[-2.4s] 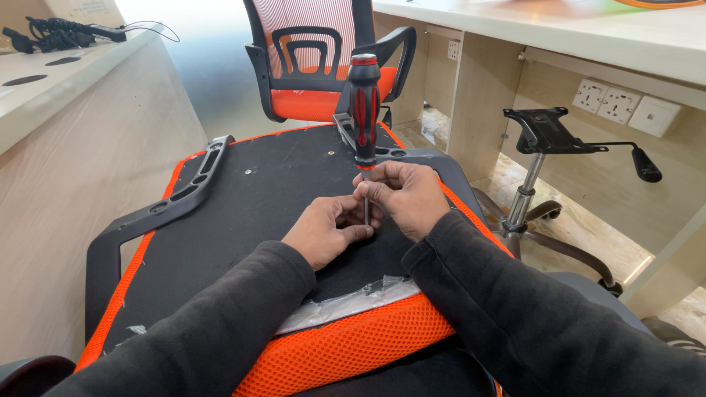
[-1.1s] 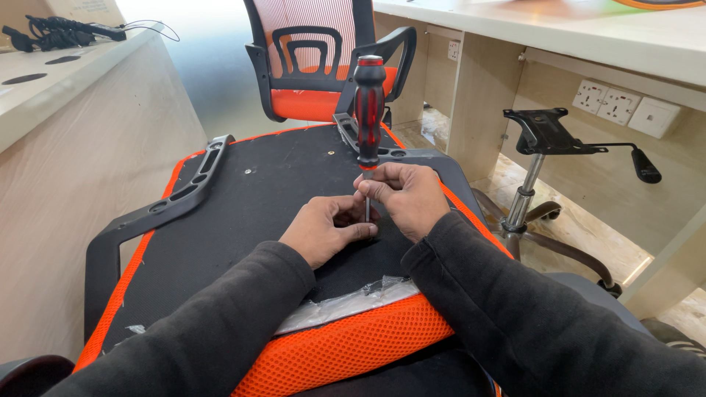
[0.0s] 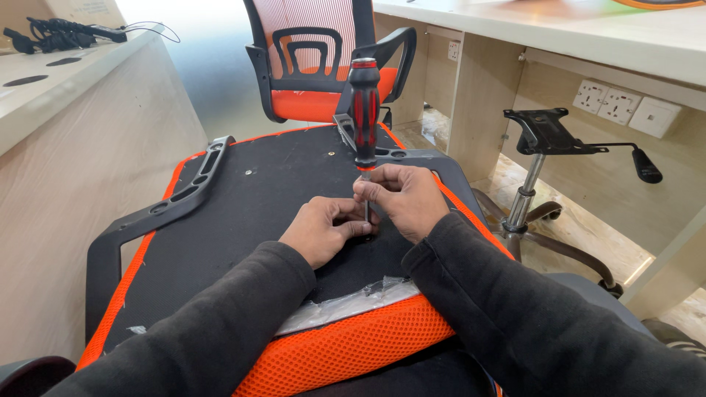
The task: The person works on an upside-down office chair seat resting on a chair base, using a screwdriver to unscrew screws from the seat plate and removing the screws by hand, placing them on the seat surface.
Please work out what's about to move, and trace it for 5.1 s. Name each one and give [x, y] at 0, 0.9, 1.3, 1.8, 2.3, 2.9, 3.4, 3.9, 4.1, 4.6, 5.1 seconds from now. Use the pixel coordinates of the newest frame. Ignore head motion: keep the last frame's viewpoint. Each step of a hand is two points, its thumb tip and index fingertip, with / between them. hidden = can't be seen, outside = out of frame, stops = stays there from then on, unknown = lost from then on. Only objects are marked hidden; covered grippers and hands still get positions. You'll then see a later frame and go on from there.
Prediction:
red and black screwdriver: [365, 140] [358, 143] [360, 146] [360, 144] [369, 141] [366, 145] [358, 146] [373, 131] [386, 133] [353, 148] [253, 155]
black screw: [367, 236] [367, 236] [367, 236] [367, 236] [367, 236] [367, 236] [367, 236] [320, 243] [301, 246] [254, 253] [203, 258]
left hand: [369, 228]/[375, 221] [369, 232]/[374, 224] [368, 236]/[371, 228] [369, 233]/[371, 226] [371, 231]/[375, 221] [367, 230]/[376, 222] [366, 230]/[374, 222] [294, 193]/[303, 185] [298, 260]/[301, 228] [246, 256]/[248, 252] [208, 265]/[213, 264]
right hand: [362, 186]/[359, 188] [358, 191]/[355, 187] [358, 194]/[364, 192] [358, 193]/[363, 190] [364, 188]/[359, 187] [366, 192]/[359, 193] [363, 178]/[365, 153] [369, 164]/[372, 142] [379, 157]/[379, 144] [366, 164]/[353, 163] [248, 176]/[241, 174]

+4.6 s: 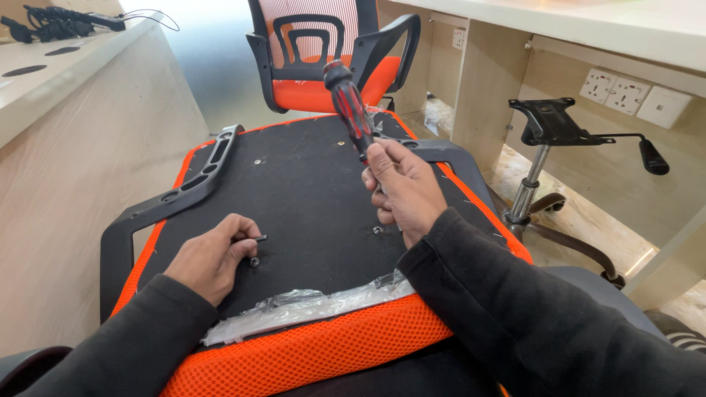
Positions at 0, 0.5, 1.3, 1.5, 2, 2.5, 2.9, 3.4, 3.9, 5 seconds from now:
red and black screwdriver: [360, 130] [257, 137] [214, 157] [213, 161] [210, 166] [214, 165] [218, 158] [214, 159] [221, 155] [204, 165]
black screw: [259, 238] [208, 243] hidden hidden hidden hidden hidden hidden hidden hidden
left hand: [251, 241]/[253, 238] [213, 250]/[218, 249] [217, 245]/[231, 250] [229, 247]/[240, 248] [240, 262]/[243, 247] [260, 253]/[260, 253] [260, 254]/[257, 258] [265, 258]/[253, 262] [266, 258]/[258, 256] [254, 252]/[258, 247]
right hand: [374, 147]/[360, 147] [251, 159]/[245, 157] [216, 192]/[208, 168] [220, 200]/[206, 179] [219, 213]/[204, 187] [211, 209]/[212, 183] [218, 170]/[209, 183] [223, 178]/[221, 179] [230, 181]/[214, 183] [224, 213]/[215, 216]

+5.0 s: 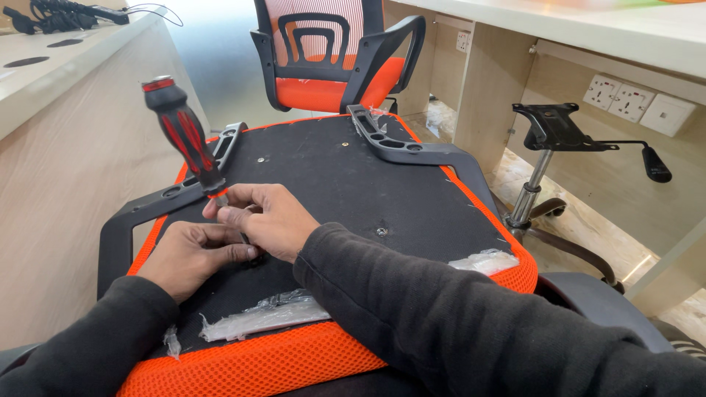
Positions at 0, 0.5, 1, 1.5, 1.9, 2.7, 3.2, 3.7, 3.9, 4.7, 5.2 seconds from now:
red and black screwdriver: [202, 163] [208, 161] [209, 156] [207, 158] [209, 159] [204, 156] [209, 154] [208, 156] [201, 160] [216, 154] [207, 155]
right hand: [220, 212]/[211, 214] [226, 205]/[215, 214] [225, 207]/[218, 209] [230, 208]/[223, 209] [223, 214]/[229, 204] [227, 203]/[217, 209] [226, 199]/[217, 206] [227, 209]/[220, 209] [219, 213]/[218, 208] [225, 212]/[229, 200] [223, 210]/[220, 204]

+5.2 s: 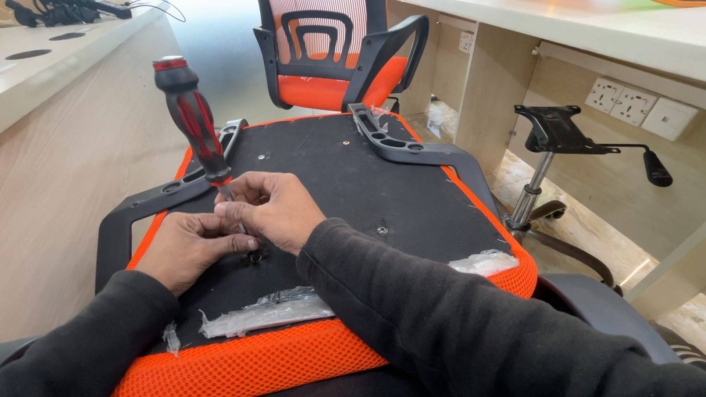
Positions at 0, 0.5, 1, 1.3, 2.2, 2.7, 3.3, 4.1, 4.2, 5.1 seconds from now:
left hand: [247, 242]/[251, 239] [244, 238]/[250, 232] [247, 240]/[249, 236] [245, 244]/[255, 236] [242, 237]/[254, 232] [245, 239]/[256, 233] [246, 241]/[253, 237] [248, 244]/[252, 240] [247, 245]/[252, 245] [257, 257]/[258, 248]

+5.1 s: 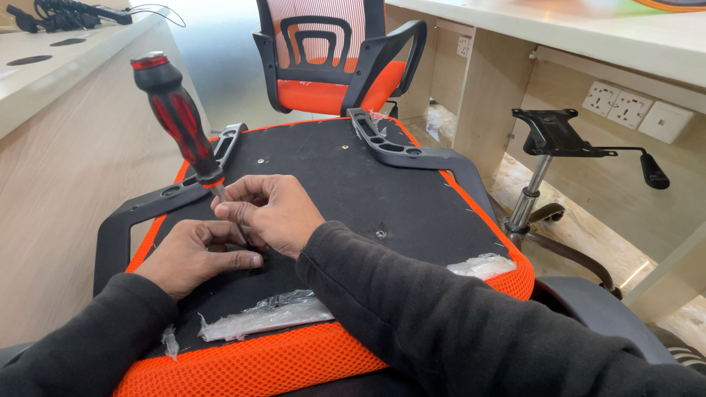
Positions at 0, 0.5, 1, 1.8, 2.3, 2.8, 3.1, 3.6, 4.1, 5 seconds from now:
red and black screwdriver: [199, 151] [204, 149] [194, 151] [212, 145] [194, 148] [194, 148] [194, 146] [199, 142] [186, 146] [196, 146]
left hand: [255, 261]/[257, 252] [254, 265]/[256, 253] [246, 248]/[252, 249] [245, 241]/[252, 242] [248, 242]/[251, 242] [245, 241]/[253, 235] [241, 237]/[249, 234] [239, 233]/[248, 227] [247, 238]/[252, 236] [254, 247]/[260, 249]

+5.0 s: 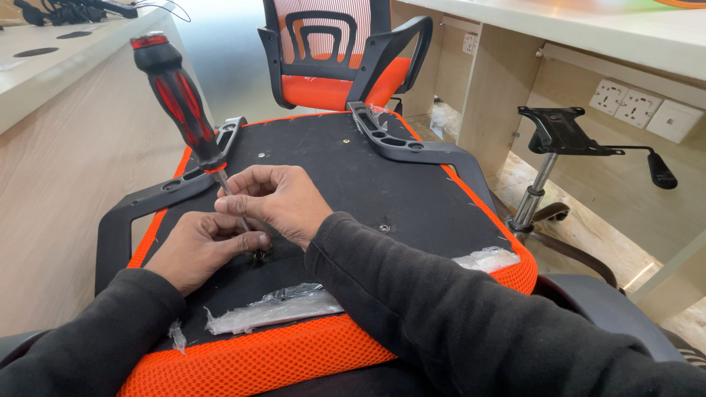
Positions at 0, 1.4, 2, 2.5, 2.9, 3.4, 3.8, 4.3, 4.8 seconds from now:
red and black screwdriver: [202, 138] [258, 215] [268, 209] stops
black screw: [258, 256] [258, 256] [256, 242] hidden hidden hidden hidden [271, 239] hidden
left hand: [258, 241]/[263, 243] [235, 215]/[232, 207] [231, 210]/[231, 206] [231, 210]/[232, 207] [232, 213]/[234, 204] [223, 205]/[232, 168] [212, 186]/[208, 147] [179, 170]/[193, 151] [229, 229]/[237, 209]
right hand: [222, 202]/[225, 195] [258, 213]/[260, 203] [245, 265]/[260, 246] [252, 249]/[255, 246] [264, 245]/[259, 239] [267, 243]/[261, 234] [227, 212]/[227, 201] [246, 194]/[241, 190] [255, 240]/[244, 231]

